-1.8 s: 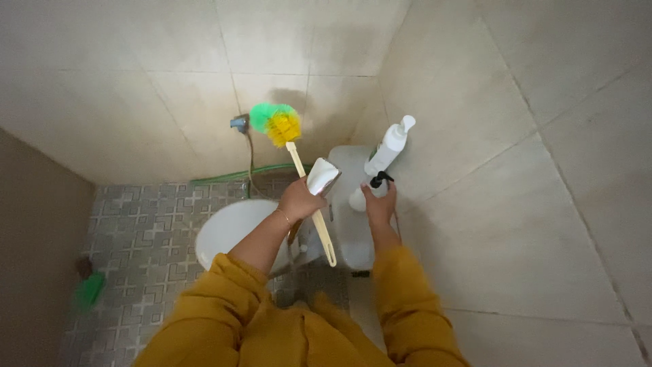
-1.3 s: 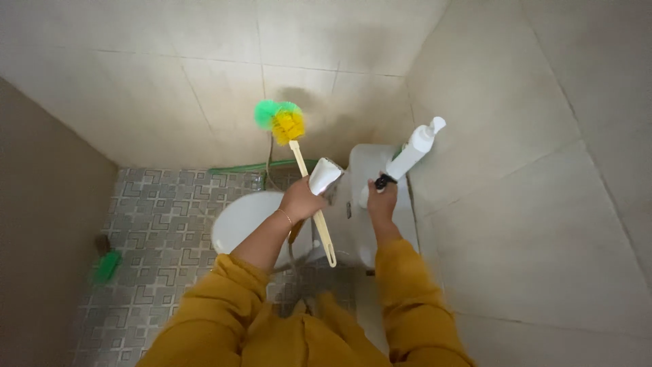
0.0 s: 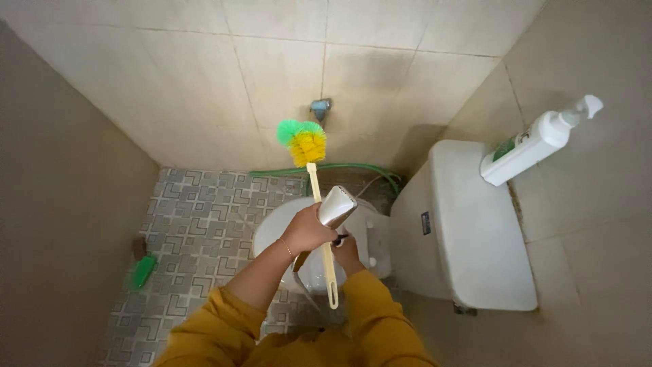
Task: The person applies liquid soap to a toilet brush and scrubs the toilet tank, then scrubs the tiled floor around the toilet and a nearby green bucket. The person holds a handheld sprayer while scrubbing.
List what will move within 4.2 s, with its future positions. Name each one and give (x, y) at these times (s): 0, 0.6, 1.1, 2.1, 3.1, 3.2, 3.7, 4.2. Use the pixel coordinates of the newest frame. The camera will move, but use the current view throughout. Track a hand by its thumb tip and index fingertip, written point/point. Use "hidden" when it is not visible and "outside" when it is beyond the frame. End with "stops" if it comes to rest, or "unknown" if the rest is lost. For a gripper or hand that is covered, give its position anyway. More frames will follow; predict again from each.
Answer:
green and yellow toilet brush: (315, 183) (384, 155) (407, 134) (331, 150) (248, 183) (247, 184) (276, 178) (427, 194)
chrome handheld sprayer: (334, 209) (406, 184) (432, 165) (363, 181) (277, 206) (276, 205) (309, 206) (405, 228)
tall white pump bottle: (530, 149) (530, 149) (506, 155) (375, 161) (306, 233) (305, 231) (301, 232) (295, 233)
left hand: (341, 237)/(329, 220) (407, 219)/(399, 198) (437, 199)/(423, 181) (372, 214)/(357, 192) (286, 232)/(274, 216) (285, 232)/(273, 217) (315, 242)/(305, 215) (399, 261)/(393, 233)
right hand: (330, 245)/(343, 228) (516, 165)/(552, 150) (532, 124)/(527, 119) (374, 150)/(371, 152) (298, 221)/(306, 209) (306, 221)/(308, 208) (325, 233)/(313, 244) (421, 292)/(414, 292)

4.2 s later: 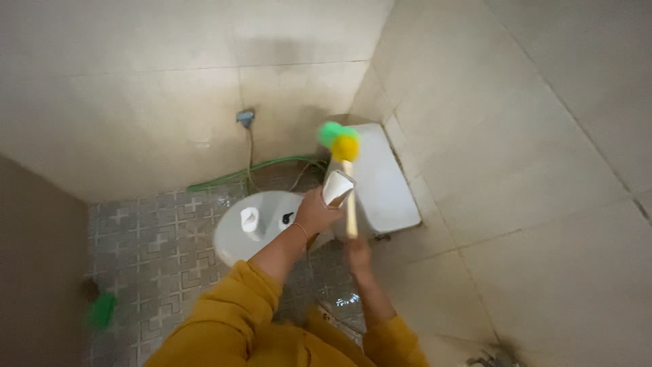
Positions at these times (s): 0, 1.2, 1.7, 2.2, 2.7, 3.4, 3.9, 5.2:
green and yellow toilet brush: (347, 168) (397, 186) (406, 211) (395, 161) (393, 175) (407, 189) (400, 220) (387, 152)
chrome handheld sprayer: (335, 192) (381, 159) (385, 159) (375, 160) (353, 163) (363, 163) (377, 156) (379, 152)
left hand: (336, 213)/(329, 198) (390, 174)/(369, 156) (393, 173)/(371, 157) (383, 176)/(360, 161) (363, 178)/(339, 161) (377, 179)/(349, 161) (387, 168)/(365, 152) (390, 167)/(366, 150)
right hand: (360, 239)/(355, 239) (397, 240)/(398, 244) (407, 268)/(409, 274) (401, 213)/(401, 216) (398, 217)/(396, 222) (408, 240)/(407, 246) (388, 277)/(391, 280) (383, 189)/(379, 196)

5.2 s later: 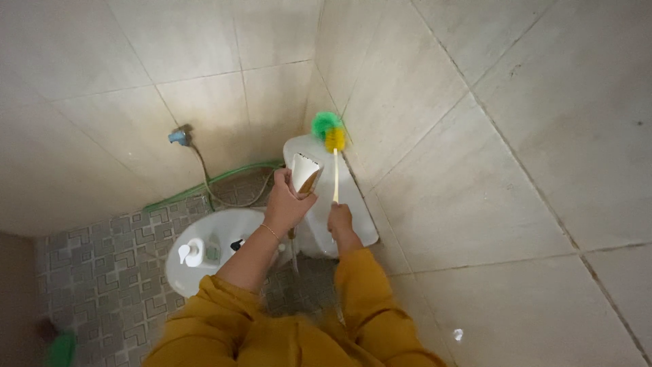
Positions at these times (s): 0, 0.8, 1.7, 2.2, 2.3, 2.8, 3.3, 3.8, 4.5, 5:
green and yellow toilet brush: (336, 160) (350, 210) (347, 187) (344, 175) (338, 166) (352, 220) (351, 220) (338, 177) (344, 189) (353, 229)
chrome handheld sprayer: (304, 177) (311, 182) (308, 183) (307, 182) (308, 182) (311, 176) (298, 191) (284, 199) (291, 190) (295, 188)
left hand: (315, 195)/(291, 174) (318, 199)/(301, 180) (316, 200)/(296, 180) (315, 199)/(296, 179) (316, 197)/(296, 178) (320, 194)/(302, 175) (309, 210)/(287, 188) (286, 212)/(271, 189) (298, 208)/(280, 183) (304, 207)/(283, 184)
right hand: (333, 202)/(332, 208) (359, 265)/(354, 276) (366, 236)/(371, 235) (356, 225)/(363, 225) (352, 206)/(358, 209) (360, 269)/(363, 276) (344, 277)/(356, 258) (334, 221)/(342, 204) (336, 240)/(345, 219) (339, 286)/(355, 269)

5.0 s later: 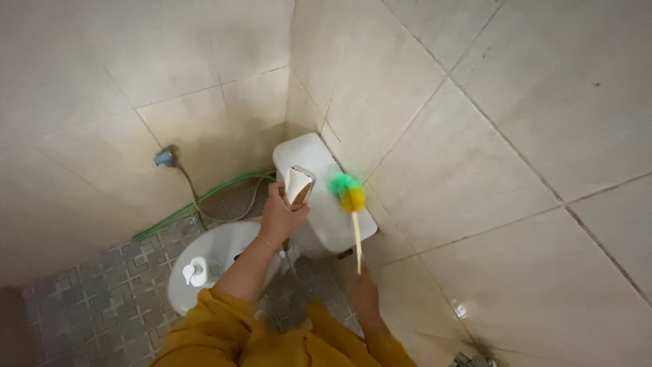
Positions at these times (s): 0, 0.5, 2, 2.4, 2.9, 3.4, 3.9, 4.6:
green and yellow toilet brush: (356, 221) (328, 160) (353, 210) (334, 179) (350, 204) (320, 154) (323, 154) (363, 232)
chrome handheld sprayer: (297, 190) (294, 185) (318, 180) (308, 180) (300, 173) (293, 162) (295, 161) (303, 188)
left hand: (309, 205)/(284, 187) (306, 202)/(280, 183) (319, 199)/(303, 177) (311, 201)/(294, 178) (309, 188)/(288, 171) (304, 177)/(279, 162) (305, 178)/(280, 162) (313, 206)/(291, 186)
right hand: (352, 278)/(364, 260) (338, 202)/(339, 197) (357, 264)/(358, 244) (343, 232)/(345, 207) (357, 259)/(362, 234) (333, 199)/(335, 176) (333, 198)/(337, 175) (367, 293)/(375, 269)

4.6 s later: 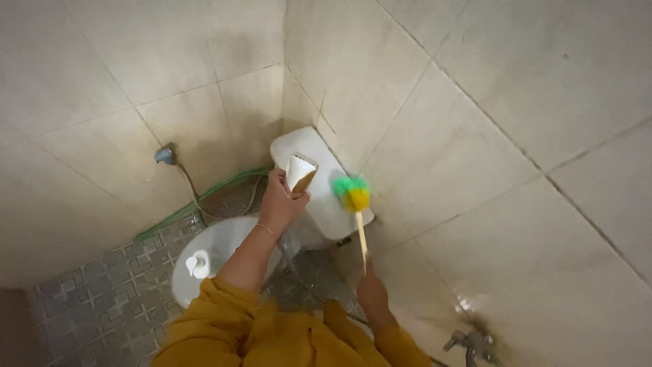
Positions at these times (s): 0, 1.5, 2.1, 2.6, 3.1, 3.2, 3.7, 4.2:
green and yellow toilet brush: (360, 221) (376, 248) (362, 227) (320, 156) (343, 199) (337, 183) (335, 177) (327, 163)
chrome handheld sprayer: (298, 176) (319, 203) (313, 195) (294, 161) stops
left hand: (309, 193)/(287, 175) (328, 222)/(305, 202) (325, 210)/(296, 193) (302, 176)/(280, 160) (304, 168)/(288, 154) stops
right hand: (365, 280)/(372, 256) (384, 308)/(389, 289) (375, 285)/(375, 266) (329, 201)/(333, 181) (348, 254)/(354, 232) (339, 235)/(346, 213) (341, 228)/(347, 206) (333, 209)/(338, 186)

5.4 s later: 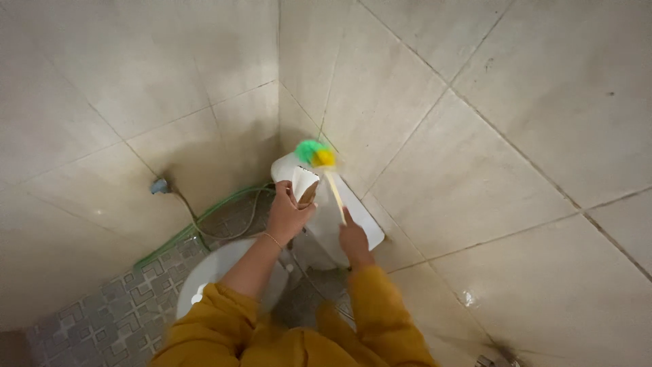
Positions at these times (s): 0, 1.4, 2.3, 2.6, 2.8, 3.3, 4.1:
green and yellow toilet brush: (330, 178) (359, 220) (346, 204) (321, 172) (335, 187) (341, 201) (379, 249)
chrome handheld sprayer: (304, 189) (315, 205) (299, 186) (286, 185) (287, 184) (294, 190) (323, 237)
left hand: (315, 204)/(296, 190) (326, 221)/(301, 201) (312, 203)/(290, 185) (299, 200)/(276, 184) (301, 200)/(278, 183) (308, 209)/(286, 190) (340, 254)/(305, 235)
right hand: (342, 225)/(347, 206) (368, 265)/(370, 251) (352, 258)/(362, 249) (329, 214)/(341, 209) (346, 242)/(351, 237) (343, 249)/(350, 251) (388, 306)/(393, 303)

